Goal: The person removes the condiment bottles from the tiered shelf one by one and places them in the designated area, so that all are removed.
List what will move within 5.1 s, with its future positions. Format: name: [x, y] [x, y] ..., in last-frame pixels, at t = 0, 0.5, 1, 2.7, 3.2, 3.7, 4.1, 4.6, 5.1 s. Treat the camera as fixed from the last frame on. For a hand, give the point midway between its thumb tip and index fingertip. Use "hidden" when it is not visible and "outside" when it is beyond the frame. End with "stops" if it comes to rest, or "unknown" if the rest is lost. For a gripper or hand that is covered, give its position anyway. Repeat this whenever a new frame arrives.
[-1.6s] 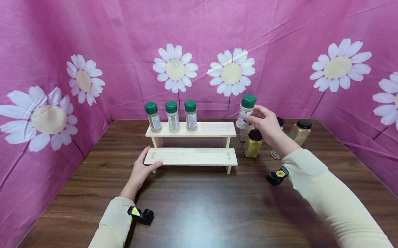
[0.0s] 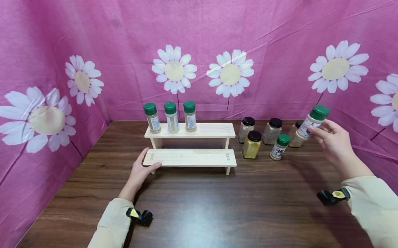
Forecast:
green-capped spice bottle with blue and white label: [312, 123] [318, 134] [314, 142] [311, 150] stops
right hand: [320, 125] [326, 136] [320, 144] [317, 150] [316, 150] unknown

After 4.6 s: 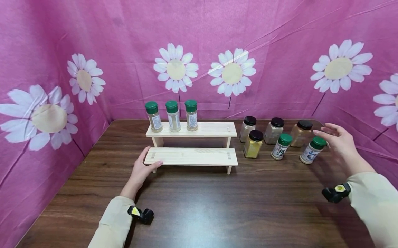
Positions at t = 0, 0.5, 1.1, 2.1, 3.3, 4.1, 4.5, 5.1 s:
right hand: [326, 128] [324, 117] [307, 105] [257, 104] [214, 110] [199, 113] [192, 113] [193, 113]

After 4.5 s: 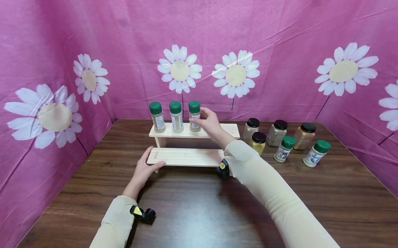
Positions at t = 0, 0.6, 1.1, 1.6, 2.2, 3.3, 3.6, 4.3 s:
green-capped bottle of tan spice: [195, 116] [196, 117] [202, 120] [209, 124] [224, 134] [259, 152] [261, 155] [263, 161]
right hand: [196, 114] [197, 114] [204, 117] [211, 121] [227, 132] [263, 151] [266, 153] [267, 160]

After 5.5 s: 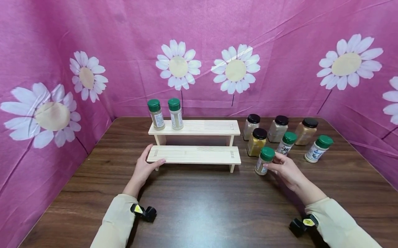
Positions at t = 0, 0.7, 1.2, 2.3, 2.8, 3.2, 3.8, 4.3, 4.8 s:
right hand: [269, 161] [270, 158] [271, 151] [264, 127] [248, 112] [233, 109] [214, 109] [200, 110] [189, 112]

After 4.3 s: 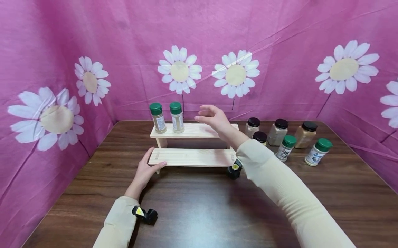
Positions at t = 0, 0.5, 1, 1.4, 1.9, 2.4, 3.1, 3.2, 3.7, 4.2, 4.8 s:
green-capped bottle of pale spice: [177, 117] [177, 117] [177, 117] [177, 117] [177, 118] [180, 120] [189, 122] [191, 121] [213, 119] [235, 120] [257, 121]
right hand: [201, 113] [190, 115] [181, 116] [178, 115] [177, 115] [180, 117] [190, 119] [192, 119] [215, 117] [236, 116] [261, 117]

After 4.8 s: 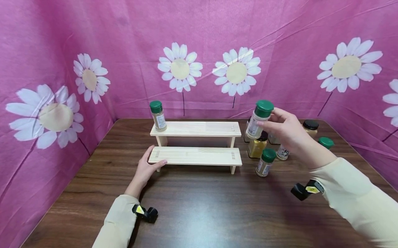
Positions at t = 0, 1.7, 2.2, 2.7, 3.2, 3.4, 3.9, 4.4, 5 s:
green-capped bottle of pale spice: [259, 120] hidden hidden [298, 163] stops

